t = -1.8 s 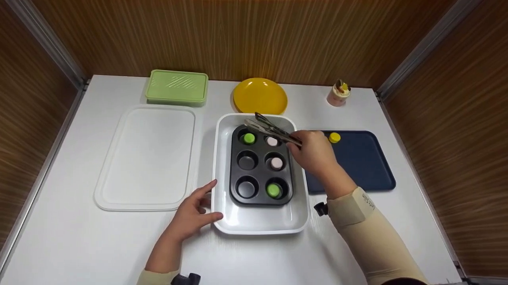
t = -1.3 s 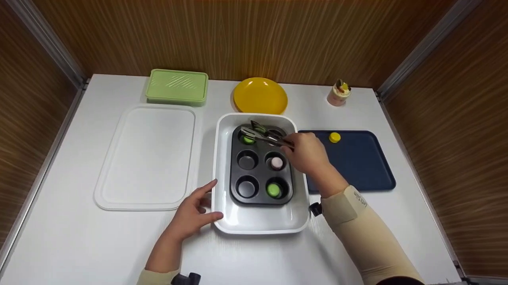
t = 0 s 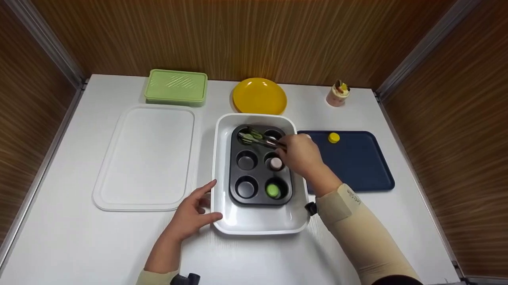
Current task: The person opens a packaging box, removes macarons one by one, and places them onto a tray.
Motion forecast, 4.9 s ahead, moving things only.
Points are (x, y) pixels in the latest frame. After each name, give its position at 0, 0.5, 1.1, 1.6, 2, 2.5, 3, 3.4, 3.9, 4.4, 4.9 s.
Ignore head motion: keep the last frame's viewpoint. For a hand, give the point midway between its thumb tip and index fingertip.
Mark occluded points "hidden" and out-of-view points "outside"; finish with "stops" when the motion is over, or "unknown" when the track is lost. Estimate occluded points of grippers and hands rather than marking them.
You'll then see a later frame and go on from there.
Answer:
metal tongs: (265, 140) (263, 140) (263, 139) (267, 137) (270, 134) (280, 128) (298, 125) (317, 123) (340, 125) (362, 128) (377, 132)
green macaron: (248, 139) (247, 137) (247, 136) (250, 132) (252, 129) (262, 120) (279, 115) (298, 114) (321, 115) (343, 117) (360, 121)
right hand: (283, 148) (282, 148) (281, 147) (285, 146) (286, 144) (297, 137) (316, 133) (334, 132) (356, 133) (379, 136) (391, 138)

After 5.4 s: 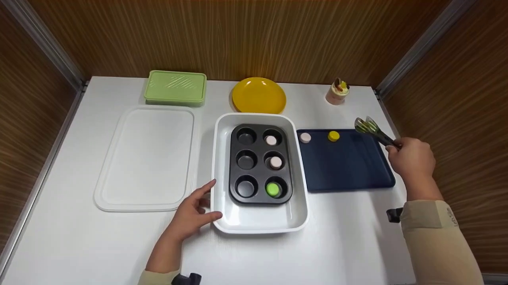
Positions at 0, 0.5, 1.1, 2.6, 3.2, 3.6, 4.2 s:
metal tongs: (380, 135) (380, 140) (380, 143) (362, 141) (330, 160) (315, 177) (304, 192)
green macaron: (364, 126) (364, 132) (363, 136) hidden (362, 137) stops
right hand: (396, 143) (395, 148) (394, 151) (381, 154) (352, 172) (338, 189) (327, 202)

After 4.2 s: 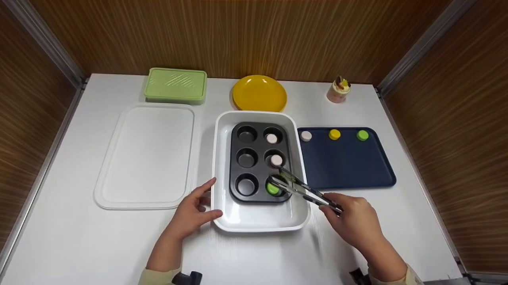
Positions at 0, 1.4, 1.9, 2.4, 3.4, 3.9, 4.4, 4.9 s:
metal tongs: (305, 191) (303, 194) (300, 194) (301, 194) (316, 183) (338, 175) (351, 180) (350, 189)
green macaron: (272, 188) (273, 186) (274, 184) (274, 184) (285, 167) (307, 155) (321, 161) (318, 171)
right hand: (328, 201) (323, 203) (322, 202) (323, 203) (339, 194) (362, 188) (374, 192) (368, 199)

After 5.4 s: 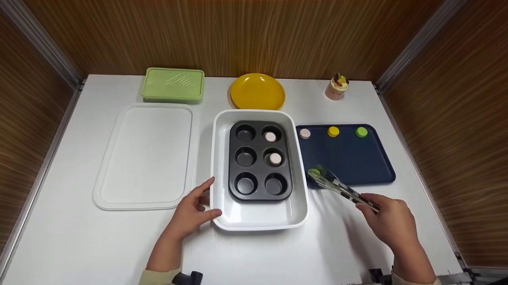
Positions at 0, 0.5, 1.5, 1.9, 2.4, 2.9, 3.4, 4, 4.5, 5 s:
metal tongs: (344, 189) (341, 189) (319, 166) (300, 165) (295, 165) (291, 164) (291, 165) (296, 164) (309, 161) (331, 159)
pink macaron: (275, 158) (275, 158) (275, 158) (275, 158) (275, 158) (274, 158) (274, 157) (276, 154) (286, 145) (306, 140)
right hand: (363, 199) (361, 199) (341, 179) (321, 175) (315, 173) (310, 177) (309, 175) (315, 174) (330, 172) (353, 172)

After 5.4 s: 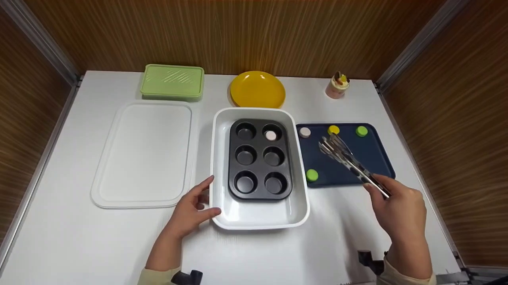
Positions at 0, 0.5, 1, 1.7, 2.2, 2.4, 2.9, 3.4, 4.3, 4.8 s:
metal tongs: (352, 163) (365, 178) (370, 185) (368, 186) (370, 182) (367, 174) (335, 154) (297, 141) (288, 141) (288, 141)
pink macaron: (329, 144) (345, 160) (349, 167) (348, 171) (345, 174) stops
right hand: (374, 179) (385, 191) (388, 197) (385, 198) (386, 192) (383, 186) (354, 168) (317, 151) (306, 152) (305, 151)

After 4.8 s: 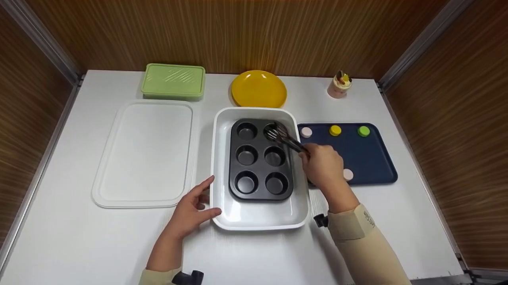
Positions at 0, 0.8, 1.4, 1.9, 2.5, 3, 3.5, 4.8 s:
metal tongs: (289, 141) (295, 140) (325, 144) (359, 149) (378, 167) (394, 177) (399, 187) (390, 189)
pink macaron: (273, 134) (278, 129) (306, 128) (341, 131) (361, 148) (378, 160) (382, 171) (377, 173)
right hand: (306, 151) (314, 151) (345, 156) (380, 163) (398, 179) (413, 191) (417, 202) (404, 199)

